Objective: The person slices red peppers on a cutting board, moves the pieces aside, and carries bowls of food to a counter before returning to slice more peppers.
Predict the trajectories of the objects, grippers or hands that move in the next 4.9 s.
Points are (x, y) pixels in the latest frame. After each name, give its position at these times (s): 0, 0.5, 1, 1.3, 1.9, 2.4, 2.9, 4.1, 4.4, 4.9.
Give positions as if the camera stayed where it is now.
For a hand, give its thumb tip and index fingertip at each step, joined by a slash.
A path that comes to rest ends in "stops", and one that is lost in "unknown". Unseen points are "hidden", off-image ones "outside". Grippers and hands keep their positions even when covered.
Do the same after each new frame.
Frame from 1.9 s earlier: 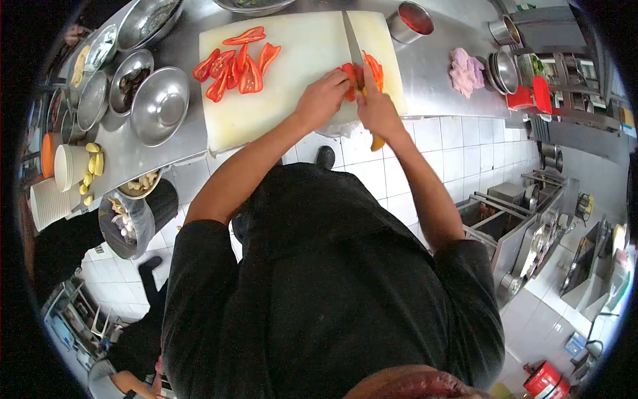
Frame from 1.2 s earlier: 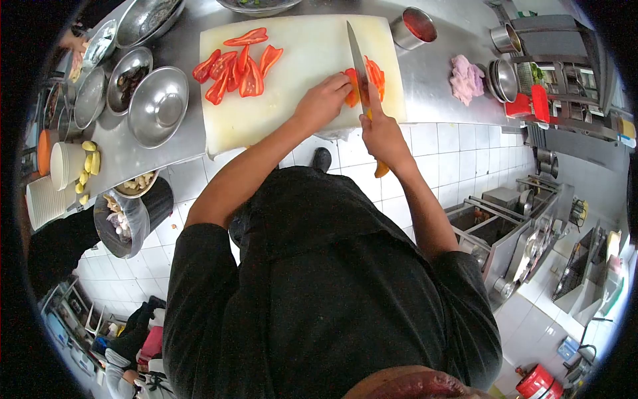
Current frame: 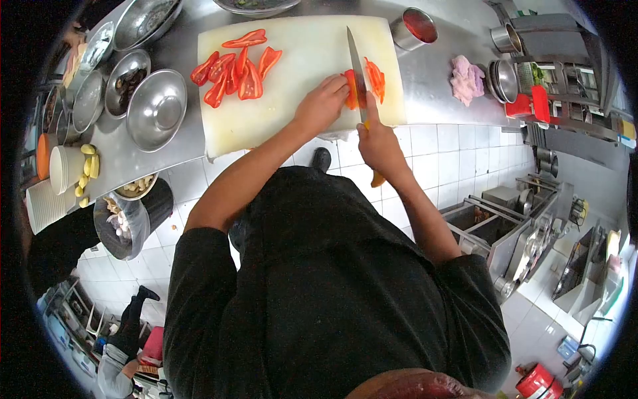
yellow-handled chef's knife: (363, 105) (367, 94) (364, 93) (362, 77) (364, 94) (364, 77) (359, 90) (366, 78) (367, 92) (363, 107)
right hand: (361, 123)/(373, 90) (365, 112)/(376, 77) (365, 117)/(375, 80) (361, 93)/(371, 60) (364, 115)/(376, 79) (360, 91)/(371, 60) (357, 103)/(370, 70) (362, 89)/(373, 62) (367, 105)/(375, 75) (363, 125)/(372, 91)

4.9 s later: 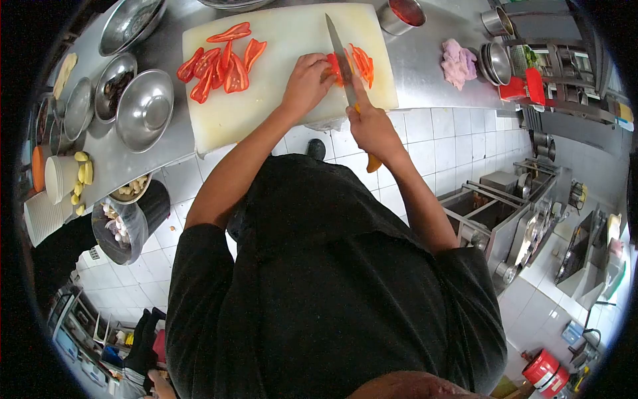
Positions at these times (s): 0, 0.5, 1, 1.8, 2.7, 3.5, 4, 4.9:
yellow-handled chef's knife: (351, 92) (344, 66) (348, 90) (346, 66) (345, 97) (351, 98) (362, 99) (331, 96)
red pepper piece: (334, 68) (332, 66) (332, 69) (332, 68) (331, 73) (331, 71) (330, 71) (309, 80)
left hand: (333, 77)/(329, 66) (332, 78)/(330, 66) (328, 75)/(328, 66) (327, 75)/(328, 68) (326, 74)/(327, 68) (324, 74)/(326, 69) (327, 81)/(331, 75) (305, 84)/(301, 89)
right hand: (351, 110)/(360, 76) (340, 81)/(352, 52) (351, 108)/(358, 72) (344, 82)/(355, 51) (343, 118)/(355, 82) (349, 113)/(359, 79) (361, 116)/(366, 80) (330, 112)/(336, 78)

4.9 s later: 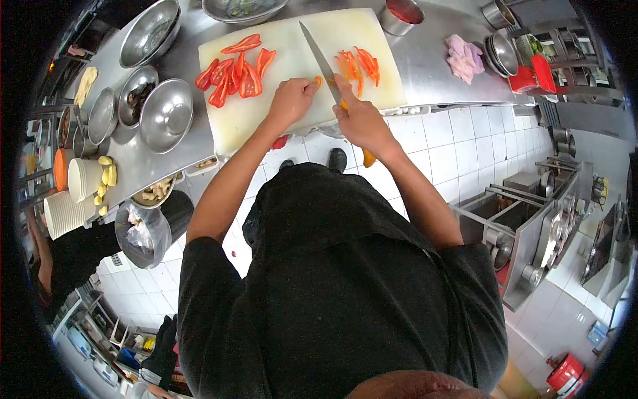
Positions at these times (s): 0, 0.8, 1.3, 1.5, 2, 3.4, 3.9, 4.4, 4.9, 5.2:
yellow-handled chef's knife: (337, 94) (324, 82) (339, 83) (335, 102) (366, 83) (336, 77) (332, 74) (333, 69) (329, 69) (345, 67)
red pepper piece: (317, 82) (315, 86) (303, 79) (304, 89) hidden (325, 74) (324, 75) (324, 73) (315, 78) (309, 81)
left hand: (314, 86)/(311, 92) (310, 91)/(310, 93) (294, 92)/(299, 83) (292, 100)/(300, 89) (328, 78)/(329, 73) (317, 75)/(317, 74) (320, 72)/(319, 71) (317, 73)/(318, 72) (321, 72)/(321, 72) (319, 73)/(315, 67)
right hand: (338, 108)/(341, 77) (323, 98)/(326, 67) (339, 101)/(344, 71) (340, 120)/(343, 89) (366, 98)/(373, 71) (338, 88)/(343, 59) (334, 90)/(337, 60) (336, 84)/(337, 52) (334, 87)/(337, 55) (345, 82)/(350, 48)

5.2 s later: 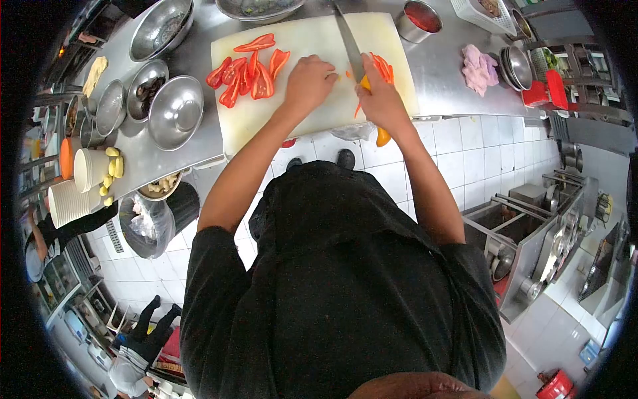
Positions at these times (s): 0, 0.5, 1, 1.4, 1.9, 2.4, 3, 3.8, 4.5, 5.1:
yellow-handled chef's knife: (360, 75) (357, 92) (357, 93) (357, 96) (359, 100) (358, 110) (346, 108) (340, 104) (343, 104) (364, 99)
red pepper piece: (323, 85) (313, 90) (326, 94) (330, 101) (334, 83) (336, 86) (335, 85) (332, 86) (331, 84) (342, 82)
left hand: (333, 78)/(330, 71) (306, 98)/(306, 92) (321, 89)/(322, 86) (321, 95)/(329, 93) (331, 82)/(327, 77) (333, 91)/(332, 78) (330, 88)/(331, 80) (329, 88)/(330, 81) (326, 88)/(330, 81) (340, 88)/(338, 85)
right hand: (359, 89)/(366, 55) (358, 114)/(364, 81) (360, 114)/(365, 81) (361, 117)/(365, 84) (361, 117)/(367, 86) (360, 125)/(365, 91) (349, 132)/(357, 97) (339, 126)/(349, 91) (343, 121)/(352, 87) (367, 117)/(368, 82)

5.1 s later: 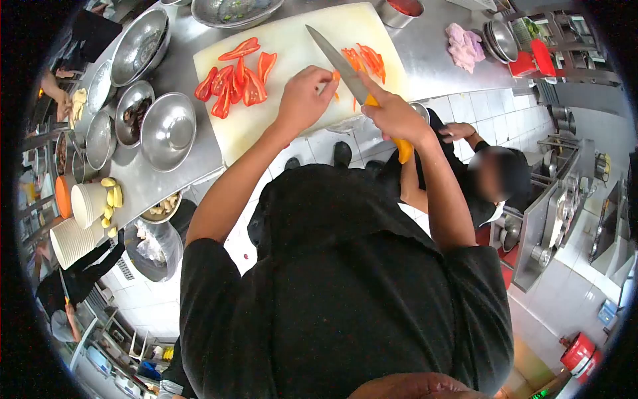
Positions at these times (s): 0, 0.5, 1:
yellow-handled chef's knife: (360, 92) (349, 98) (350, 103)
red pepper piece: (335, 77) (322, 84) (326, 83)
left hand: (334, 83)/(331, 80) (316, 78)/(314, 72) (324, 80)/(322, 73)
right hand: (366, 109)/(361, 74) (351, 116)/(354, 81) (353, 118)/(353, 83)

